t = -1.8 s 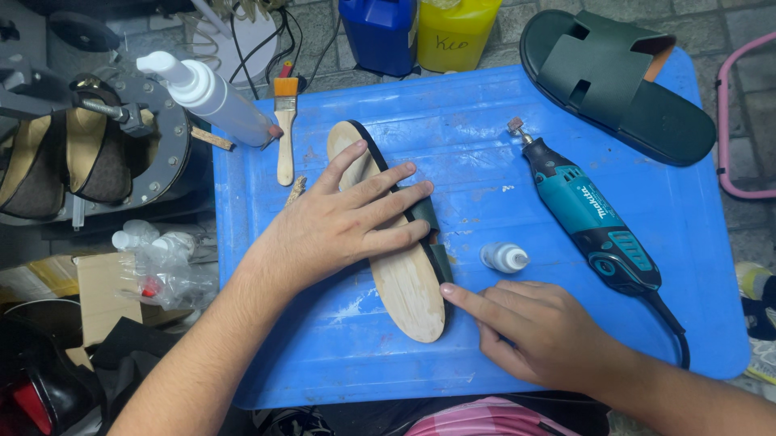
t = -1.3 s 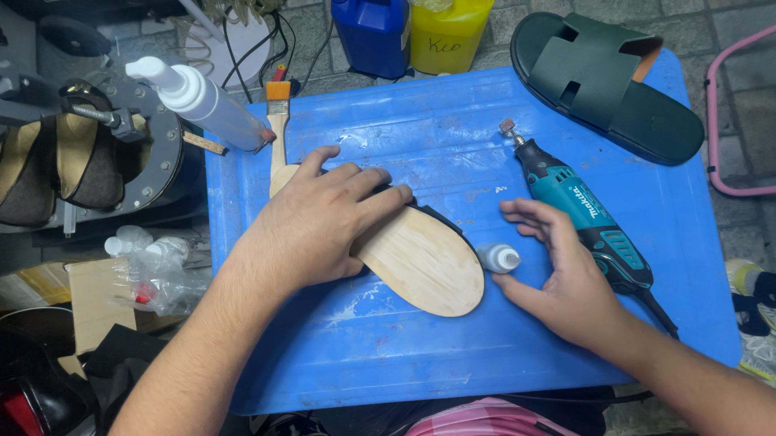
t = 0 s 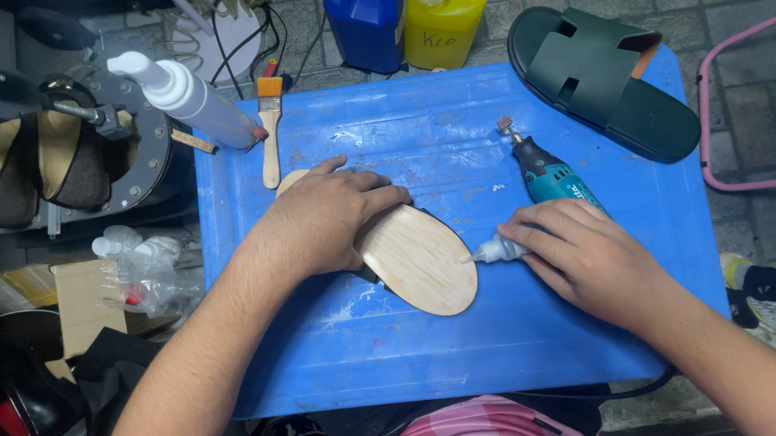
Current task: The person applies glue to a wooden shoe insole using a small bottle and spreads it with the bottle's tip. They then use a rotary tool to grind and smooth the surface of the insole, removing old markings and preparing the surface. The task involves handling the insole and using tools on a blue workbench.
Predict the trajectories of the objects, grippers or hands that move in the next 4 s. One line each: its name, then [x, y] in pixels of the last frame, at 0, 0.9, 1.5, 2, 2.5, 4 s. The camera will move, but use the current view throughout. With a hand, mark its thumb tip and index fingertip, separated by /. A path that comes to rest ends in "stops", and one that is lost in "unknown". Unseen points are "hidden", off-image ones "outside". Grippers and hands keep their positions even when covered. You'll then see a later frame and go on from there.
small clear glue bottle: [507, 248] [509, 242] [512, 256] stops
left hand: [365, 270]/[411, 194] [364, 271]/[410, 191] [356, 275]/[392, 190] [360, 277]/[386, 188] [358, 280]/[372, 188] [382, 290]/[355, 196]
right hand: [523, 261]/[504, 231] [525, 255]/[508, 227] [529, 272]/[507, 245] [531, 270]/[516, 245] [526, 283]/[517, 251] [515, 277]/[516, 241]

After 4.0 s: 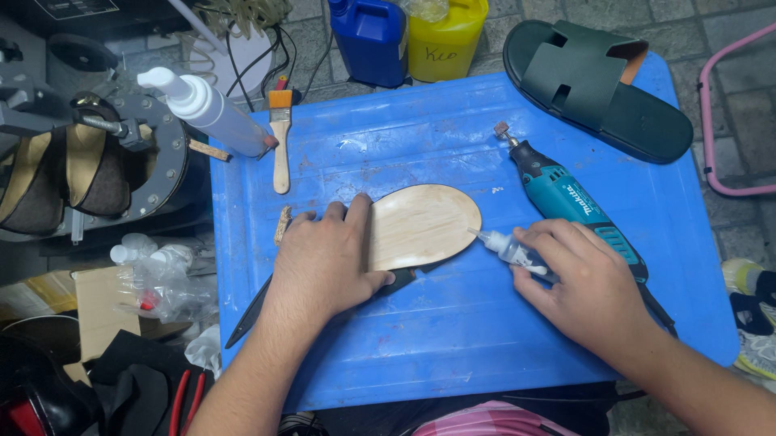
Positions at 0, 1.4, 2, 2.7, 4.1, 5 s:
dark green sandal with tan wood-like sole: [380, 240] [383, 242] [383, 243] [397, 252] [409, 253] [409, 254]
small clear glue bottle: [518, 253] [497, 260] [484, 265] [495, 236] [497, 206] [468, 212]
left hand: [387, 284]/[360, 193] [401, 282]/[352, 206] [408, 290]/[353, 214] [362, 183]/[400, 188] [359, 188]/[397, 182] [328, 193]/[399, 182]
right hand: [516, 270]/[517, 235] [493, 276]/[497, 241] [479, 282]/[483, 243] [493, 240]/[490, 210] [488, 227]/[494, 180] [461, 230]/[462, 182]

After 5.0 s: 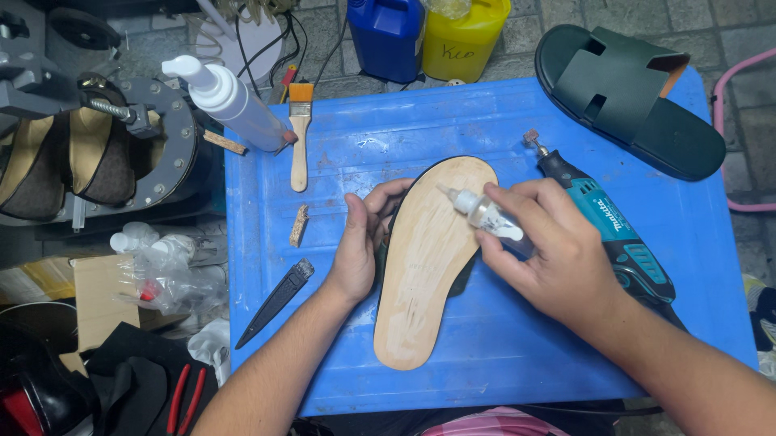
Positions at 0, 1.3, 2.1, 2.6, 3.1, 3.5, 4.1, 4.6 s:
small clear glue bottle: [493, 220] [526, 222] [525, 264] [521, 219] [523, 243] [500, 261] [484, 227] [461, 244]
left hand: [347, 194]/[418, 185] [343, 194]/[413, 183] [339, 193]/[412, 182] [337, 193]/[409, 182] [343, 190]/[398, 185] [338, 191]/[396, 187] [334, 191]/[407, 182] [331, 192]/[411, 176]
right hand: [484, 239]/[489, 190] [514, 239]/[526, 190] [517, 274]/[521, 232] [512, 234]/[523, 189] [510, 259]/[519, 210] [492, 275]/[495, 229] [481, 244]/[477, 198] [462, 261]/[447, 216]

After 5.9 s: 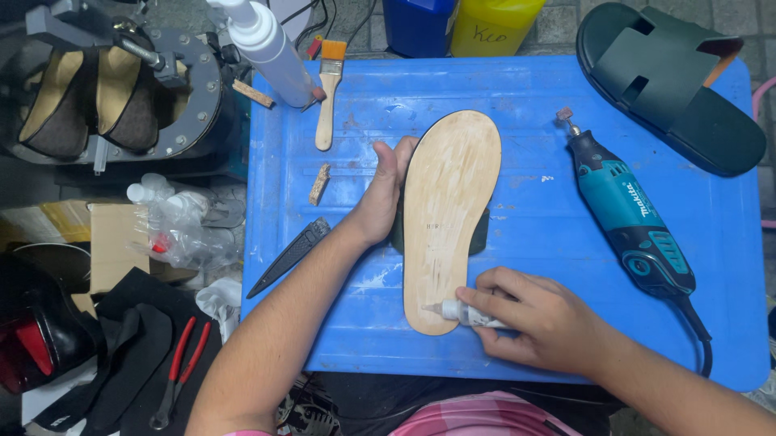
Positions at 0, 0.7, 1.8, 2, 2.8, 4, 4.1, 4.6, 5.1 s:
dark green sandal with tan wood-like sole: [446, 219] [446, 215] [443, 202] [444, 199] [446, 201] [446, 207] stops
small clear glue bottle: [478, 315] [486, 313] [512, 300] [516, 298] [499, 285] [484, 258] [484, 255] [505, 251] [493, 263]
left hand: [377, 144]/[444, 157] [389, 138]/[441, 156] [403, 78]/[463, 116] [398, 74]/[466, 117] [403, 85]/[443, 128] [413, 89]/[441, 128] [412, 92]/[441, 129] [425, 96]/[435, 145] [423, 91]/[435, 143]
right hand: [481, 329]/[461, 294] [494, 327]/[471, 295] [516, 321]/[497, 274] [519, 318]/[501, 270] [501, 302]/[485, 258] [481, 276]/[468, 234] [482, 272]/[471, 230] [500, 272]/[493, 227] [482, 283]/[479, 245]

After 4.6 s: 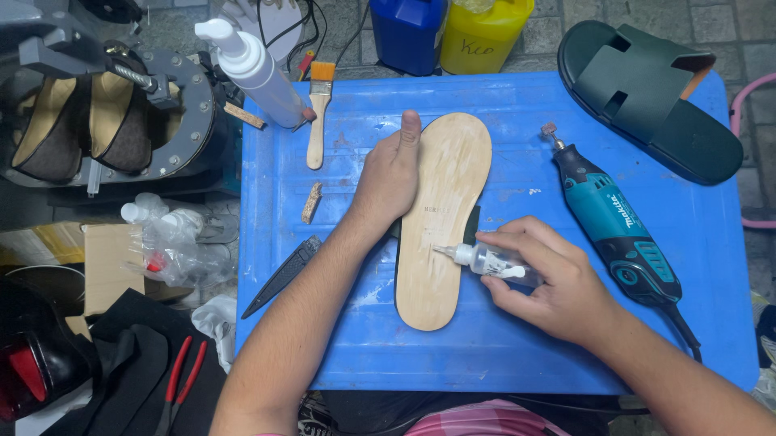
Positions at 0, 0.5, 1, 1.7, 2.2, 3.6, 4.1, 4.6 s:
dark green sandal with tan wood-like sole: [439, 219] [439, 220] [437, 221] [435, 222] [430, 226] [435, 235] stops
small clear glue bottle: [495, 263] [483, 274] [496, 298] [487, 315] [495, 268] [478, 277] [499, 269] [507, 256]
left hand: [412, 114]/[424, 159] [409, 110]/[425, 157] [410, 109]/[424, 161] [410, 109]/[425, 157] [395, 110]/[430, 162] [413, 118]/[438, 166] stops
right hand: [490, 283]/[482, 239] [474, 294]/[469, 257] [492, 318]/[482, 278] [484, 332]/[475, 294] [489, 288]/[485, 247] [474, 296]/[468, 256] [491, 286]/[493, 250] [500, 274]/[503, 234]

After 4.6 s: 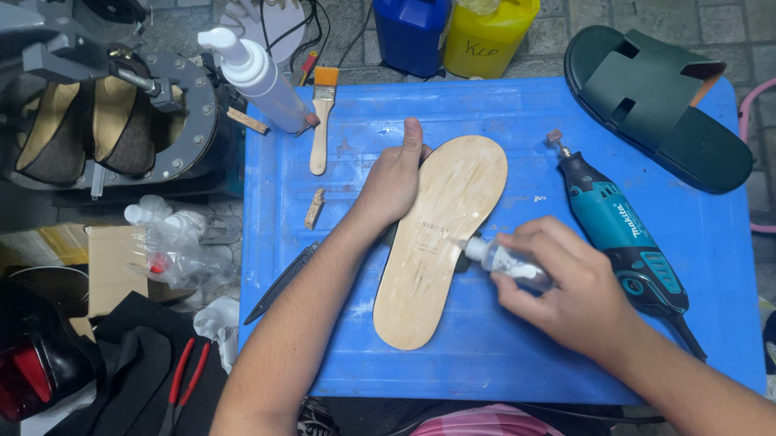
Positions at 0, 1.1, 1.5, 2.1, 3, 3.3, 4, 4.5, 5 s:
small clear glue bottle: [507, 262] [487, 253] [483, 250] [498, 255] [520, 200] [522, 193] [524, 228] [539, 217] [525, 169]
right hand: [499, 279]/[502, 240] [478, 272]/[479, 238] [475, 268]/[476, 230] [488, 272]/[490, 231] [507, 213]/[519, 181] [509, 203]/[521, 173] [511, 244]/[520, 208] [524, 229]/[539, 195] [516, 190]/[529, 143]

